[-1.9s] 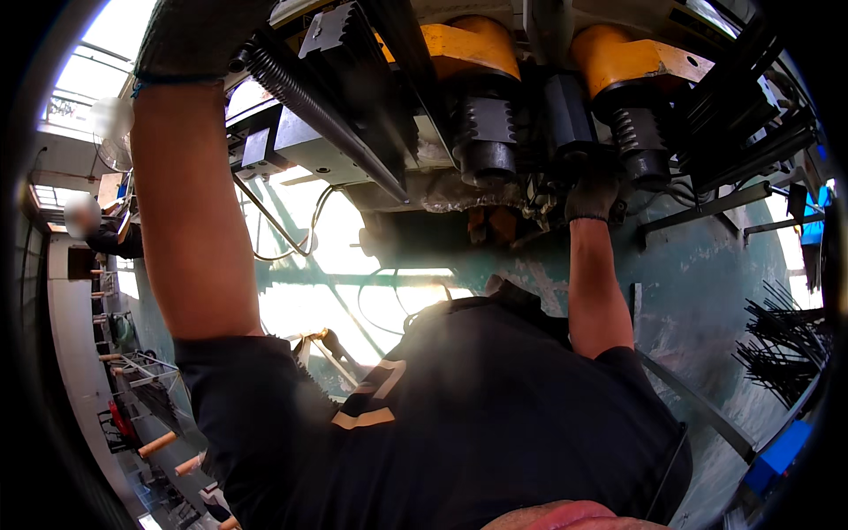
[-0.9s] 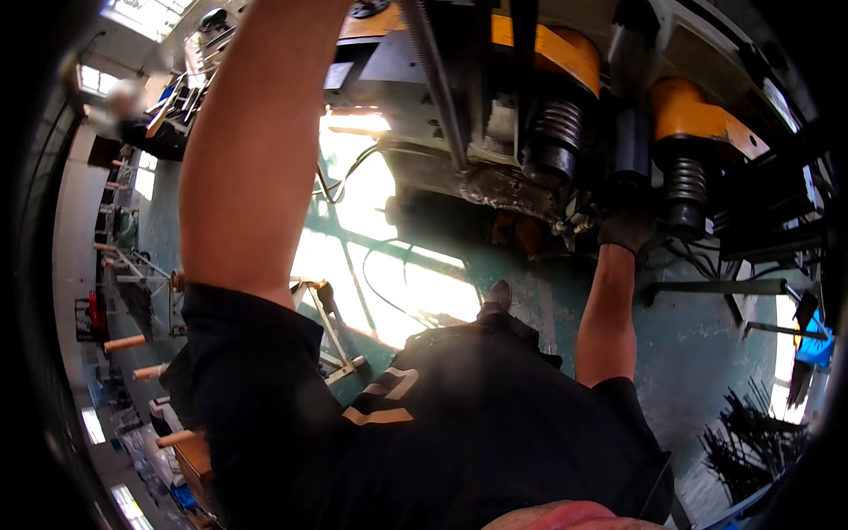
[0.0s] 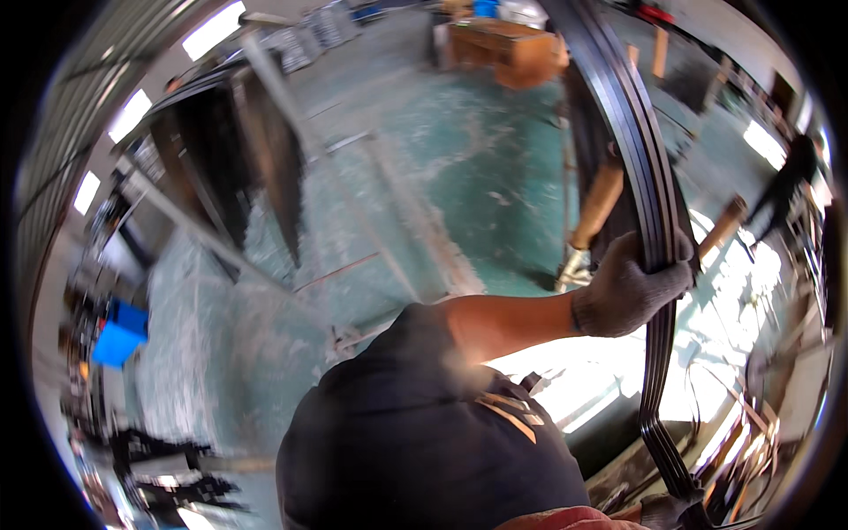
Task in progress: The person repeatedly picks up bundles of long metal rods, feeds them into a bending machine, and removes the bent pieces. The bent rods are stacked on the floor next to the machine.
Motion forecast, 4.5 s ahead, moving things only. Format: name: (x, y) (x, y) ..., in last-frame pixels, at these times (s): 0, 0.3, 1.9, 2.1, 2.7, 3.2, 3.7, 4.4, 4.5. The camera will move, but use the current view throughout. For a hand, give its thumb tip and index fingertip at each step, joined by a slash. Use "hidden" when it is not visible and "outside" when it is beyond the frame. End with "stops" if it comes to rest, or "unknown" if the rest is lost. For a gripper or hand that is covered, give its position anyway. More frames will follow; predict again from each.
bundle of dark metal rods: (655, 397) (572, 340) hidden hidden hidden hidden hidden hidden hidden
bundle of dark metal rods: hidden hidden hidden hidden hidden (642, 206) (630, 245) (667, 363) (679, 392)
left hand: (689, 275)/(688, 257) (480, 219)/(475, 206) (319, 265)/(326, 266) (430, 245)/(430, 248) (587, 204)/(585, 207) (632, 211)/(631, 214) (635, 210)/(638, 217) (721, 290)/(722, 294) (725, 337)/(726, 340)
right hand: (706, 484)/(705, 479) (722, 388)/(718, 382) (526, 228)/(536, 217) (614, 247)/(636, 243) (631, 244)/(636, 251) (644, 227)/(648, 248) (628, 377)/(632, 389) (534, 511)/(537, 514) (579, 503)/(585, 504)

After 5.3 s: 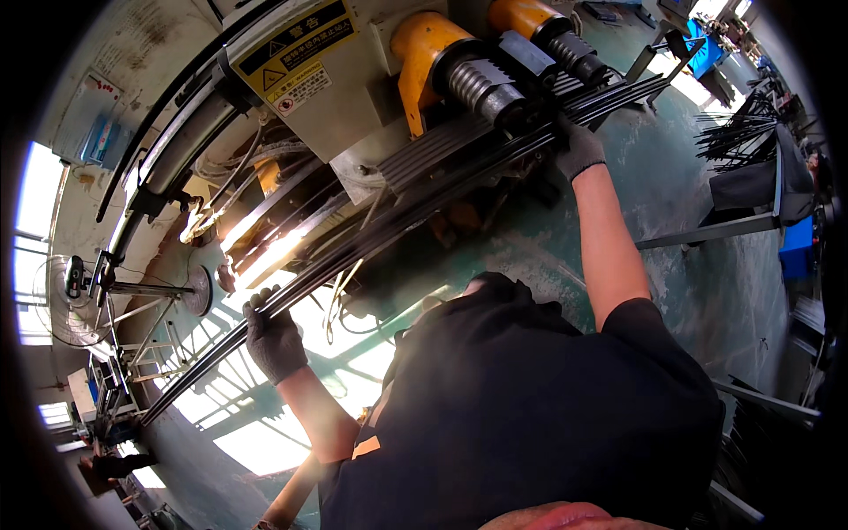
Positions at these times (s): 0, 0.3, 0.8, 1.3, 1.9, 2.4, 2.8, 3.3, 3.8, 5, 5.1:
bundle of dark metal rods: (411, 212) (422, 185) (419, 169) (416, 168) (408, 164) (395, 174) (326, 215) (286, 253) (355, 206) (423, 145) (423, 145)
left hand: (246, 315)/(252, 306) (246, 287)/(257, 279) (301, 223)/(321, 209) (278, 245)/(285, 235) (267, 252)/(273, 239) (324, 210)/(339, 199) (251, 283)/(251, 265) (183, 370)/(188, 352) (179, 366)/(185, 348) (332, 253)/(340, 255) (305, 253)/(314, 256)
right hand: (551, 117)/(545, 109) (542, 88)/(539, 89) (530, 88)/(522, 95) (520, 88)/(517, 97) (557, 146)/(555, 139) (535, 163)/(531, 165) (531, 183)/(528, 189) (527, 255)/(527, 264) (511, 257)/(515, 269) (527, 176)/(530, 167) (538, 136)/(538, 134)

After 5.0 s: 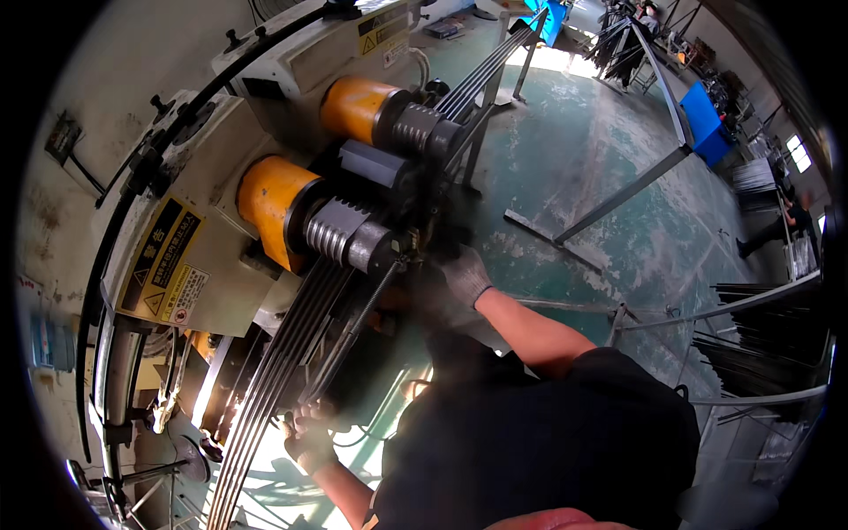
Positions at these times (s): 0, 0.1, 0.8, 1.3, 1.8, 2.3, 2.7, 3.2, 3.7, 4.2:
bundle of dark metal rods: (322, 289) (322, 289) (371, 211) (388, 207) (386, 209) (382, 210) (380, 210) (371, 214) (372, 217) (382, 214)
left hand: (292, 415)/(300, 413) (270, 429)/(279, 429) (203, 466)/(201, 441) (83, 370)/(85, 341) (178, 66)/(155, 60) (188, 63)/(165, 63) (182, 66)/(162, 64) (169, 75)/(154, 73) (134, 75)/(123, 72) (135, 101)/(120, 93)
right hand: (431, 265)/(431, 252) (425, 229)/(425, 222) (403, 170)/(394, 171) (384, 160)/(381, 165) (383, 162)/(385, 161) (382, 166)/(380, 161) (375, 167)/(382, 162) (372, 167)/(379, 160) (374, 181)/(375, 177) (384, 182)/(383, 186)

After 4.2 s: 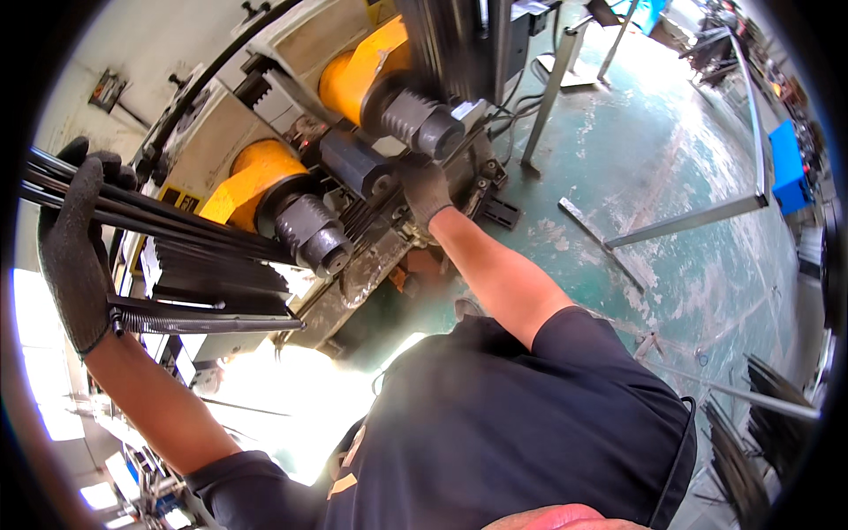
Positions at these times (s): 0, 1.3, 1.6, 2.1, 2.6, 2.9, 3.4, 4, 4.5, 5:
bundle of dark metal rods: (371, 205) (601, 224) (702, 280) (739, 146) hidden hidden hidden hidden hidden hidden
left hand: (94, 167)/(92, 145) (232, 509)/(176, 438) (494, 346)/(484, 325) (631, 274)/(622, 261) (599, 330)/(586, 324) (509, 480)/(501, 477) outside outside outside outside
right hand: (392, 164)/(394, 167) (538, 203)/(532, 198) (722, 224)/(720, 229) (763, 165)/(762, 168) (672, 207)/(671, 199) (567, 304)/(564, 294) (442, 479)/(423, 471) (415, 528)/(408, 526) (410, 529)/(404, 523) outside

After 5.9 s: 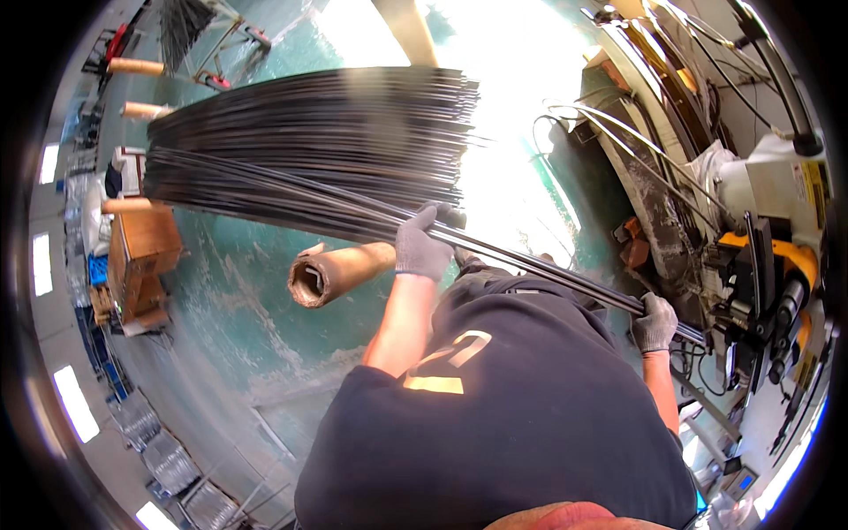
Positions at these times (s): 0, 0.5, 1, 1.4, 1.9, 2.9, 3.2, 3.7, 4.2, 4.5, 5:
bundle of dark metal rods: (417, 223) (621, 231) (744, 272) (746, 253) (756, 256) (750, 249) (736, 237) (748, 244) (742, 178) (716, 158) (725, 180)
left hand: (430, 207)/(438, 202) (633, 182)/(633, 164) (736, 120)/(741, 122) (713, 95)/(716, 106) (724, 127)/(726, 134) (734, 135)/(734, 144) (731, 123)/(733, 130) (745, 165)/(745, 173) (709, 83)/(716, 93) outside outside
right hand: (640, 300)/(648, 305) (687, 335)/(685, 320) (739, 363)/(736, 358) (747, 346)/(746, 346) (765, 349)/(763, 340) (757, 328)/(751, 329) (739, 359)/(736, 348) (717, 351)/(711, 345) (692, 342)/(684, 338) (657, 333)/(646, 334) (648, 330)/(638, 331)

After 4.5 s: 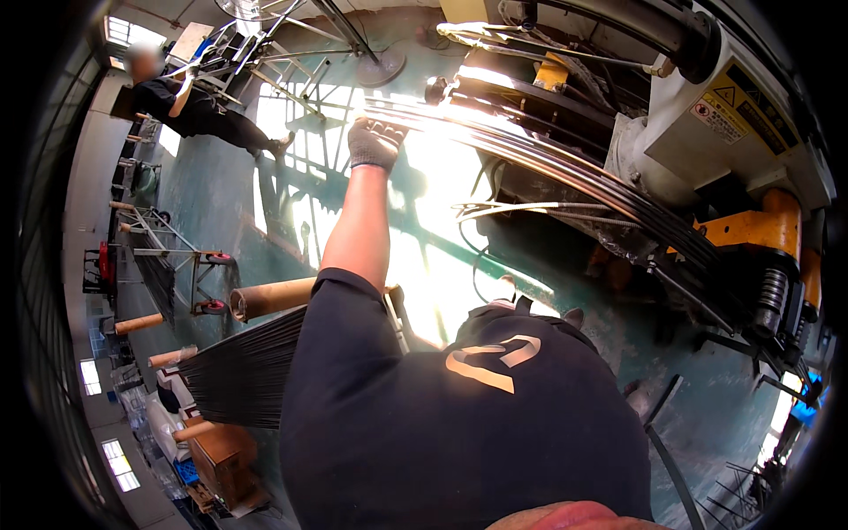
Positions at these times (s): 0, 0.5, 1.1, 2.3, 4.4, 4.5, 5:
bundle of dark metal rods: (603, 185) (626, 203) (654, 232) (654, 232) (743, 295) (745, 299) (746, 304)
left hand: (369, 111)/(385, 103) (360, 90)/(382, 90) (364, 143)/(388, 146) (579, 191)/(593, 197) unknown
right hand: (643, 380)/(631, 388) (629, 386)/(621, 389) (636, 350)/(630, 360) (753, 346)/(754, 340) (777, 304)/(773, 299) (782, 309)/(777, 305) (779, 315)/(773, 310)

